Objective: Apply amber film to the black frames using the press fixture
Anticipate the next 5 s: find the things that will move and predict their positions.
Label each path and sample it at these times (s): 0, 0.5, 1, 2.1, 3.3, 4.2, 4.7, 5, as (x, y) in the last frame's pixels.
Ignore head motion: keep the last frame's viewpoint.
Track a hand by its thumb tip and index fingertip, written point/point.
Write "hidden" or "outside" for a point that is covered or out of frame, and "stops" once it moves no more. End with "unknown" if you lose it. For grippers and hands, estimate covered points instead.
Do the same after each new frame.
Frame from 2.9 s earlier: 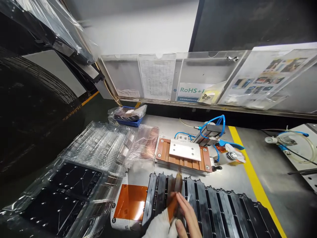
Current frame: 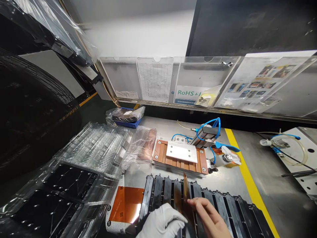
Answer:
amber film strip: hidden hidden hidden hidden (185, 161) (182, 153) stops
amber film sheet: (185, 197) (173, 198) (176, 196) (173, 180) stops
left hand: (181, 222)/(186, 221) (185, 222)/(194, 220) (188, 227)/(198, 223) (145, 200)/(146, 186) (172, 152)/(170, 156) (170, 145)/(166, 149) (170, 145)/(163, 148) (157, 147)/(153, 153)

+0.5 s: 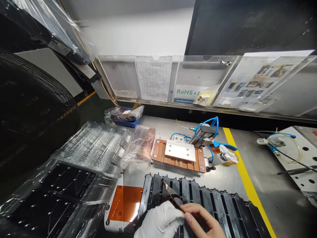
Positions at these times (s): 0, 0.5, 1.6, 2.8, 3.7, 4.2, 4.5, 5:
amber film strip: hidden hidden hidden (183, 160) (180, 152) stops
amber film sheet: (172, 196) (175, 195) (172, 179) stops
left hand: (183, 220)/(192, 218) (186, 225)/(196, 220) (144, 199)/(145, 185) (171, 151)/(169, 155) (169, 144)/(165, 148) (169, 145)/(162, 147) (156, 147)/(152, 152) (168, 148)/(166, 148)

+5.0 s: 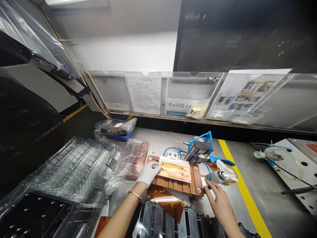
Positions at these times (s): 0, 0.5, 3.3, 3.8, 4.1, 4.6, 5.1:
black plastic frame: (139, 221) (139, 221) (172, 193) (173, 174) (173, 170) stops
left hand: (160, 168)/(159, 166) (160, 165)/(159, 166) (172, 200)/(169, 193) (171, 187)/(172, 185) (173, 188)/(172, 181) (181, 187)/(179, 170) (154, 169)/(155, 168)
right hand: (205, 187)/(205, 180) (209, 195)/(205, 186) (166, 226)/(167, 216) unknown

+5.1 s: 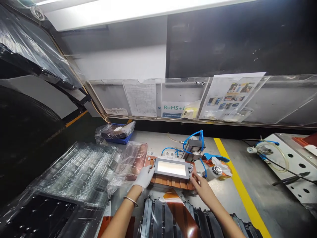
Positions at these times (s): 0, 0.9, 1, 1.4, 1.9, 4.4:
black plastic frame: (171, 168) (173, 209) (172, 209) (160, 225) (173, 224) (148, 234)
left hand: (153, 168)/(154, 167) (140, 197)/(145, 190) (138, 193)/(147, 188) (123, 184)/(135, 194) (142, 220)/(150, 213) (140, 236)/(150, 224)
right hand: (192, 176)/(191, 173) (203, 226)/(203, 216) (199, 230)/(202, 218) outside/(182, 220) outside/(187, 224) outside/(163, 216)

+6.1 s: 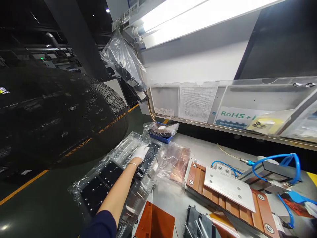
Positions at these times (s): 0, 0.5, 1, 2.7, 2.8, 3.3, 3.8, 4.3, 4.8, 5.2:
amber film sheet: hidden hidden hidden hidden hidden hidden hidden (222, 219) (231, 203) (229, 190)
left hand: (149, 147)/(149, 145) (190, 215)/(189, 232) outside unknown

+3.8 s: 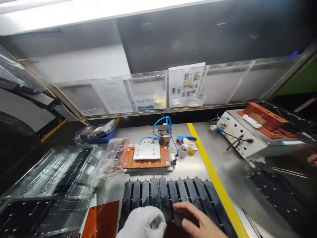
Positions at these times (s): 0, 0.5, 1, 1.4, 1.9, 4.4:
black plastic frame: (127, 202) (127, 202) (127, 202) (127, 202) (127, 202) (147, 153)
amber film sheet: hidden (136, 178) (144, 164) (147, 156) (148, 155) hidden
left hand: (161, 226)/(163, 230) (117, 170)/(117, 175) (129, 158)/(129, 162) (134, 155)/(133, 158) (135, 154)/(134, 156) (148, 163)/(149, 157)
right hand: (180, 221)/(173, 208) (161, 157)/(161, 159) (157, 157)/(159, 165) (158, 151)/(162, 157) (159, 149)/(162, 155) (168, 176)/(168, 172)

